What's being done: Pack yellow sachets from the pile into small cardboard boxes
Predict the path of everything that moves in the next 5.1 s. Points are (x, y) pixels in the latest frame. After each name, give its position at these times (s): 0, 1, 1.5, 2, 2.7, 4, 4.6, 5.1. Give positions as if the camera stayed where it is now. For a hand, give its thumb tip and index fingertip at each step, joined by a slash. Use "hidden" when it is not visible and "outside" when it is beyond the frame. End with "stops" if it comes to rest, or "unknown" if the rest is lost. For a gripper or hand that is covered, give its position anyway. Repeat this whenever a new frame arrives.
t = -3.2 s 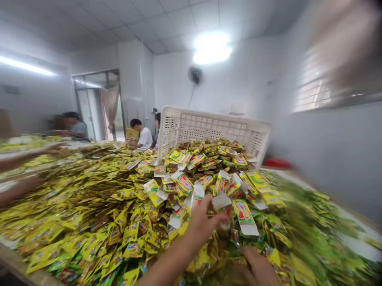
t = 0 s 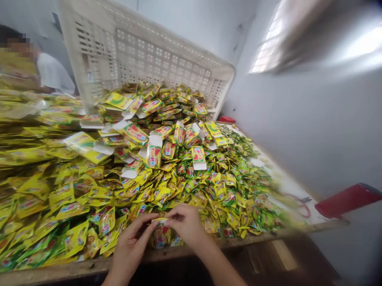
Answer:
small yellow-green cardboard box: (199, 156) (199, 156) (199, 156) (199, 156) (199, 156) (178, 219) (167, 223) (167, 236)
yellow sachet: hidden (231, 179) (242, 190) (236, 200) (207, 202) (185, 210) hidden hidden
right hand: (164, 222)/(165, 217) (221, 187)/(226, 184) (239, 188)/(241, 185) (234, 201)/(237, 195) (206, 201)/(210, 202) (185, 212)/(186, 218) (174, 216)/(169, 220) (165, 229)/(167, 226)

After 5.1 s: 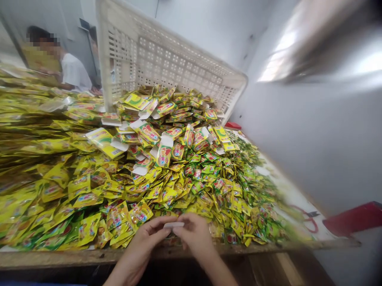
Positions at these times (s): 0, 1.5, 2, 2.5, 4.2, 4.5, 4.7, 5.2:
small yellow-green cardboard box: (165, 152) (165, 152) (165, 152) (165, 152) hidden hidden (176, 227) (173, 231)
yellow-green sachet: hidden hidden (244, 186) (252, 188) hidden (187, 218) (180, 213) hidden
right hand: (174, 226)/(175, 224) (258, 190)/(259, 190) (243, 188)/(241, 183) (242, 190)/(245, 186) unknown

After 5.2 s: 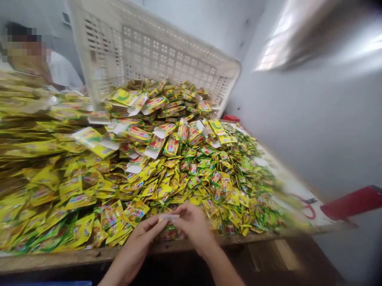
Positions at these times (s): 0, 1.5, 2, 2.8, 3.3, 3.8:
small yellow-green cardboard box: (172, 146) (172, 146) (172, 146) (170, 143) (175, 203) (173, 215)
green sachet: hidden hidden (228, 181) (222, 215) (193, 190) (179, 209)
left hand: (166, 219)/(173, 211) (169, 227)/(174, 213) unknown
right hand: (173, 217)/(175, 212) (219, 194)/(220, 186) (230, 185)/(227, 176) (221, 216)/(218, 212) (195, 190)/(193, 185) (182, 208)/(178, 212)

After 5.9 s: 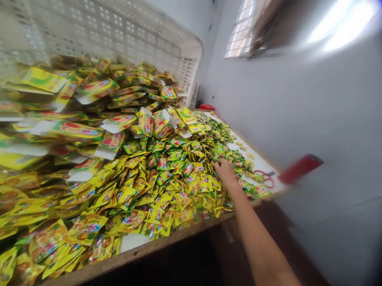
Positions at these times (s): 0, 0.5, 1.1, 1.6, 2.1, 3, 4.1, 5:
small yellow-green cardboard box: (110, 145) (110, 145) (110, 145) (110, 145) (110, 145) (123, 224) (133, 237) (137, 228)
green sachet: hidden (166, 196) (161, 209) (159, 208) (159, 206) (172, 199) (136, 222) (140, 221)
right hand: (217, 164)/(216, 164) (168, 193)/(170, 190) (168, 204)/(169, 203) (168, 204)/(168, 206) (160, 209)/(163, 215) (166, 201)/(166, 201) (142, 223)/(137, 217) (144, 223)/(139, 222)

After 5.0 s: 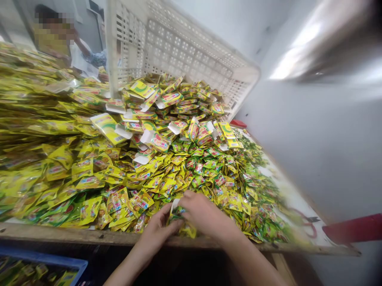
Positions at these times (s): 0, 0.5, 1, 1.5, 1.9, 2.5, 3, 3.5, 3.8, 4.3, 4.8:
small yellow-green cardboard box: (177, 214) (177, 214) (176, 213) (176, 217) (175, 216) (177, 216) (175, 221) (176, 218) (177, 220) (175, 223) (177, 217)
left hand: (182, 218)/(184, 204) (183, 220)/(187, 210) (181, 213)/(183, 216) (183, 223)/(185, 215) (184, 218)/(183, 211) (180, 212)/(182, 203) (182, 226)/(183, 206) (182, 225)/(184, 209) (181, 223)/(184, 208) (175, 219)/(179, 205) (174, 208)/(177, 200)
right hand: (184, 212)/(180, 210) (185, 214)/(180, 208) (188, 212)/(181, 208) (185, 217)/(183, 215) (187, 215)/(181, 214) (186, 224)/(181, 213) (183, 228)/(177, 218) (183, 218)/(180, 220) (171, 236)/(176, 228) (182, 219)/(180, 215) (178, 208)/(178, 204)

